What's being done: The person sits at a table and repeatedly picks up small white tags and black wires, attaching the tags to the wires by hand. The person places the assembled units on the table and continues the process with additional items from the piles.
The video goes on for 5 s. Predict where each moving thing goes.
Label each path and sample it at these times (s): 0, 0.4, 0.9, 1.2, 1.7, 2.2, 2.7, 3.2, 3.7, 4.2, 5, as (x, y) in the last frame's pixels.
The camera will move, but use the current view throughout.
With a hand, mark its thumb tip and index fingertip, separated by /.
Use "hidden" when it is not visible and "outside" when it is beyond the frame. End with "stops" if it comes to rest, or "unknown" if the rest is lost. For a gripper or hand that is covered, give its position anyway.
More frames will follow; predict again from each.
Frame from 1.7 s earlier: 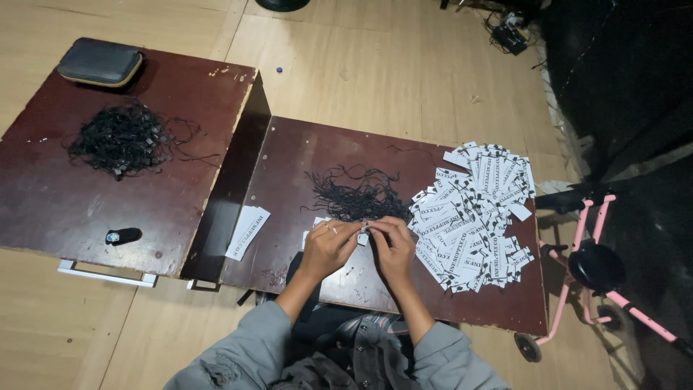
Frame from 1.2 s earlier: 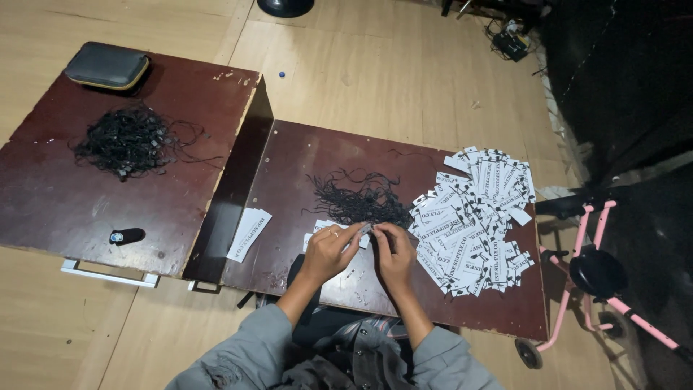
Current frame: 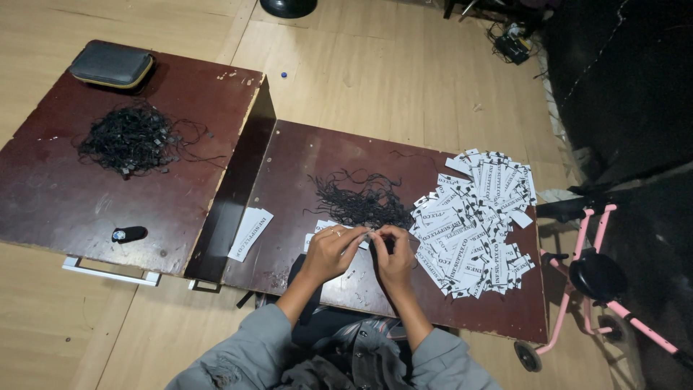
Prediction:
left hand: (363, 236)/(366, 230) (362, 237)/(366, 230) (360, 236)/(365, 230) (356, 232)/(360, 228) (352, 230)/(357, 224) (352, 228)/(355, 222) (357, 232)/(364, 231) (357, 235)/(365, 234) (351, 226)/(356, 219) (360, 234)/(366, 231) (352, 228)/(356, 220)
right hand: (375, 233)/(384, 231) (369, 233)/(368, 228) (370, 233)/(374, 230) (385, 229)/(387, 232) (380, 227)/(384, 226) (370, 234)/(370, 228) (363, 244)/(366, 246) (378, 231)/(376, 230) (357, 243)/(358, 242) (378, 237)/(376, 239) (359, 239)/(360, 239)

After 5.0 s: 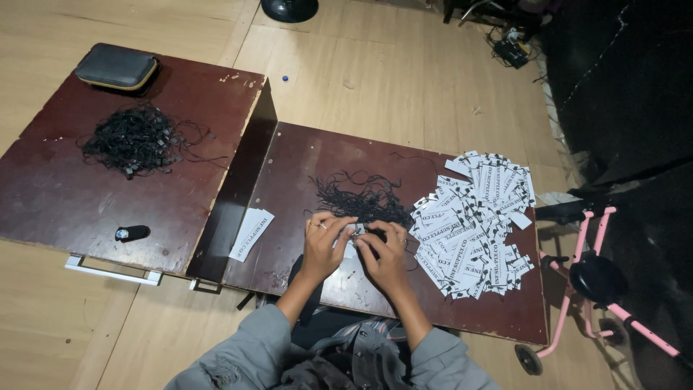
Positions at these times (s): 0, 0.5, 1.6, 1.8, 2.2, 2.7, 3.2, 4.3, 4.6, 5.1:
white printed tag: (352, 243) (360, 242) (348, 242) (350, 246) (354, 254) (359, 258) (355, 256) (409, 211) (439, 209) (439, 209)
black tag string: (361, 231) (366, 232) (362, 235) (364, 233) (367, 230) (366, 235) (360, 238) (423, 199) hidden hidden
left hand: (352, 229)/(355, 221) (359, 235)/(361, 233) (356, 235)/(357, 233) (356, 233)/(358, 233) (361, 239)/(368, 224) (363, 237)/(366, 232) (356, 234)/(355, 231) (365, 240)/(363, 229) (372, 253)/(361, 221) (365, 249)/(364, 224)
right hand: (359, 240)/(359, 240) (370, 239)/(369, 238) (365, 238)/(366, 239) (367, 237)/(367, 237) (370, 235)/(372, 233) (367, 239)/(368, 238) (363, 244)/(365, 247) (408, 228)/(409, 225) (424, 226)/(438, 224) (446, 234)/(444, 240)

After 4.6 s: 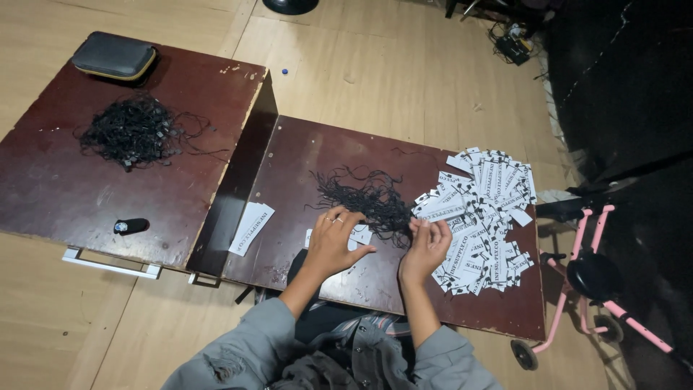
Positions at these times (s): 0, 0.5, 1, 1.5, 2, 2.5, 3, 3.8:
left hand: (374, 249)/(364, 218) (367, 245)/(367, 221) (366, 241)/(364, 216) (378, 248)/(385, 244) (458, 301)/(454, 227) (468, 294)/(468, 230) (448, 282)/(447, 267) (445, 231)/(443, 236)
right hand: (427, 223)/(440, 221) (449, 231)/(446, 237) (437, 225)/(443, 229) (440, 238)/(442, 233) (480, 263)/(518, 257) (466, 251)/(509, 240) (476, 256)/(502, 247) (506, 240)/(545, 246)

